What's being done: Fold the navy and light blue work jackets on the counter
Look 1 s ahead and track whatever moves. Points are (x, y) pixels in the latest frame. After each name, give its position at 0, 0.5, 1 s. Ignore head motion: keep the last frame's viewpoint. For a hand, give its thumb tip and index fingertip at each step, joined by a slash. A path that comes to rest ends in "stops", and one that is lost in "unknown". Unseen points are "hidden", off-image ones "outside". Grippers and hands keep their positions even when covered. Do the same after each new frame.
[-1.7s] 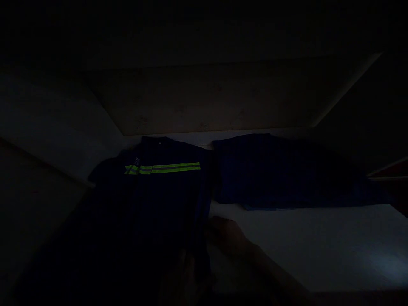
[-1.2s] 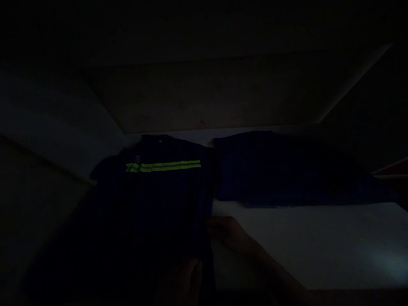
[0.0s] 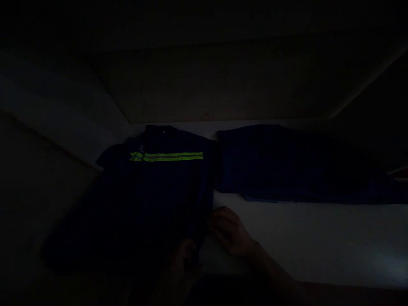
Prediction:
left hand: (202, 263)/(196, 248) (194, 249)/(196, 243) (195, 250)/(194, 241)

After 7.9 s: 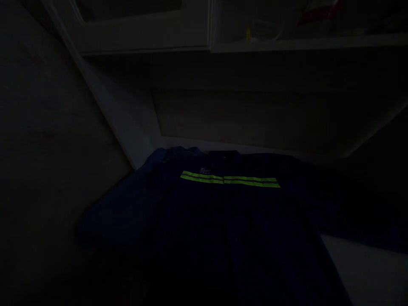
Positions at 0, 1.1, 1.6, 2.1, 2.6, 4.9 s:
navy work jacket with wide reflective stripes: (233, 229) (229, 214) (227, 216) (226, 214) (226, 213) (232, 205)
left hand: (159, 282)/(159, 270) (163, 172)/(161, 174) (157, 170)/(156, 167) (163, 168)/(164, 165) (183, 177)/(182, 172) (186, 163)/(184, 163)

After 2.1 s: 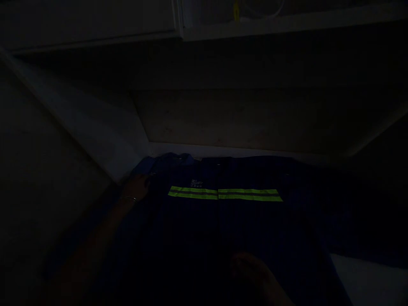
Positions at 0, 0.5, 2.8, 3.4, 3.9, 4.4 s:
navy work jacket with wide reflective stripes: (223, 231) (223, 230) (229, 225) (230, 225) stops
left hand: (150, 182)/(151, 178) (174, 191)/(173, 183) (174, 177)/(173, 176) (186, 190)/(188, 184) (187, 188)/(188, 182) (188, 187)/(186, 179)

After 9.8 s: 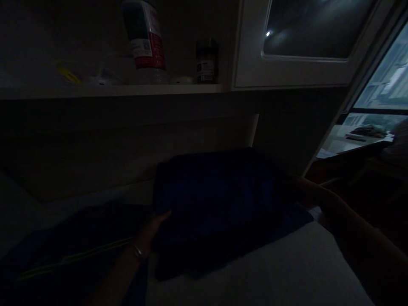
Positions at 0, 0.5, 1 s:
navy work jacket with wide reflective stripes: (223, 204) (228, 217) (227, 215)
left hand: (172, 211)/(173, 209) (178, 216)/(172, 205) (196, 208)/(192, 200)

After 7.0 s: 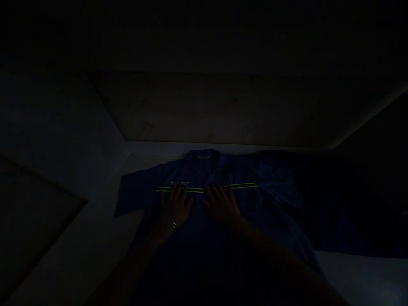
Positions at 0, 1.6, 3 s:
light blue work jacket with thin stripes: (210, 229) (212, 240) (218, 228)
left hand: (192, 197)/(188, 185) (148, 180)/(145, 175) (181, 187)/(178, 179)
right hand: (205, 199)/(206, 186) (207, 293)/(198, 267) (286, 172)/(290, 172)

